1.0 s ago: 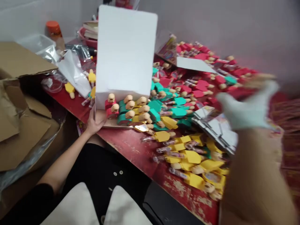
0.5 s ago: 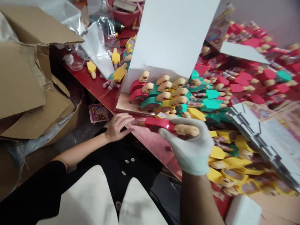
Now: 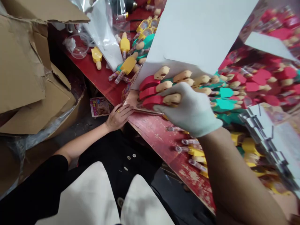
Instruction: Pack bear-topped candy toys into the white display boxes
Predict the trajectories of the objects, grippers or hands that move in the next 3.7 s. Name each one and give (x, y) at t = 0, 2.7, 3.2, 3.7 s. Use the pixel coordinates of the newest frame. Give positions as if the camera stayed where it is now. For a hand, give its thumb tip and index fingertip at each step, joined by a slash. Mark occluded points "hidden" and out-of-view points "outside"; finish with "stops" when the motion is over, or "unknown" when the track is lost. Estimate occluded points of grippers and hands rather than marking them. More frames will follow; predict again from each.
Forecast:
white printed display box: (180, 66) (177, 57) (165, 60) (165, 54)
red bear-topped candy toy: (158, 101) (151, 99) stops
left hand: (130, 117)/(135, 110) (127, 101)/(124, 89) (126, 101)/(127, 91) (126, 101)/(127, 91)

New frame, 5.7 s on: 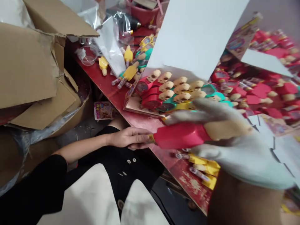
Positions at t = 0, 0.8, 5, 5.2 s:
white printed display box: (180, 66) (177, 72) (183, 59) (183, 59)
red bear-topped candy toy: (190, 134) (142, 95) (143, 87) (143, 87)
red bear-topped candy toy: hidden hidden (215, 114) (171, 132)
left hand: (151, 139)/(156, 143) (132, 107)/(131, 96) (188, 134)/(185, 122) (182, 150)/(169, 156)

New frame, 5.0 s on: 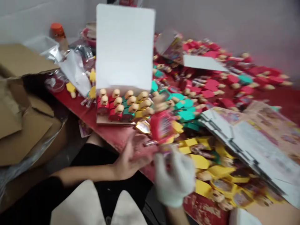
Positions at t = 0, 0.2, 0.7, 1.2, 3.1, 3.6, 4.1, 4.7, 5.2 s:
white printed display box: (124, 84) (124, 84) (125, 86) (128, 90) (117, 119) (121, 108) (124, 107) (109, 108) (108, 113)
red bear-topped candy toy: (161, 125) (130, 149) (111, 126) (110, 115) hidden hidden hidden hidden hidden
left hand: (137, 151)/(138, 137) (137, 168)/(135, 174) (101, 134)/(105, 127) (100, 134)/(105, 128) (102, 131)/(101, 124) (107, 131)/(111, 125) (108, 130)/(111, 123) (100, 130)/(105, 126) (95, 127)/(83, 107)
right hand: (165, 150)/(171, 138) (142, 175)/(151, 156) (111, 130)/(116, 123) (108, 121)/(112, 118) (126, 141)/(132, 137) (126, 125)/(132, 129) (128, 127)/(158, 112) (102, 105)/(94, 101) (94, 120)/(90, 106)

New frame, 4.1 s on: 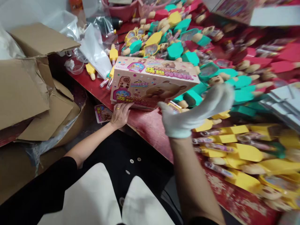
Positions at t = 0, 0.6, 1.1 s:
white printed display box: (152, 83) (134, 84) (133, 88)
left hand: (130, 110)/(133, 103) (120, 110)/(126, 106) (116, 107)/(104, 85)
right hand: (158, 104)/(213, 78) (131, 76)/(119, 74) (122, 93)/(116, 79)

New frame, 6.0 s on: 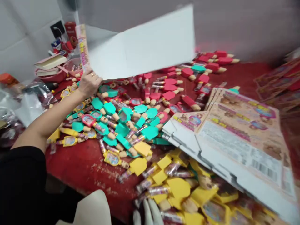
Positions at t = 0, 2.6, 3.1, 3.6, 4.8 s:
white printed display box: (124, 55) (90, 123) stops
tan cardboard insert: hidden (125, 205) (126, 216) (131, 221) (187, 205)
stack of tan cardboard inserts: hidden (118, 159) (113, 185) (110, 178) (143, 152)
left hand: (102, 76)/(102, 79) (106, 211)/(107, 187) (104, 208)/(118, 212) (107, 203)/(112, 193) (148, 182)/(137, 154)

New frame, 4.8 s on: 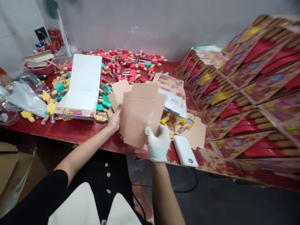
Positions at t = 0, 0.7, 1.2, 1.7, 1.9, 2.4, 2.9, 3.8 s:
white printed display box: (82, 91) (82, 91) (98, 87) (111, 84) (107, 92) (113, 98) (114, 101) (120, 108)
tan cardboard insert: (143, 116) (124, 109) (124, 109) (110, 120) (105, 125) (100, 131) (97, 135) (93, 140)
stack of tan cardboard inserts: (119, 95) hidden hidden hidden (121, 124) stops
left hand: (122, 102)/(117, 102) (98, 106)/(103, 102) unknown
right hand: (148, 128)/(154, 124) (128, 125)/(158, 117) (138, 116)/(145, 105) (118, 130)/(121, 113) (113, 131)/(117, 121) (111, 135)/(119, 120) (109, 129)/(107, 127) (95, 135)/(96, 129)

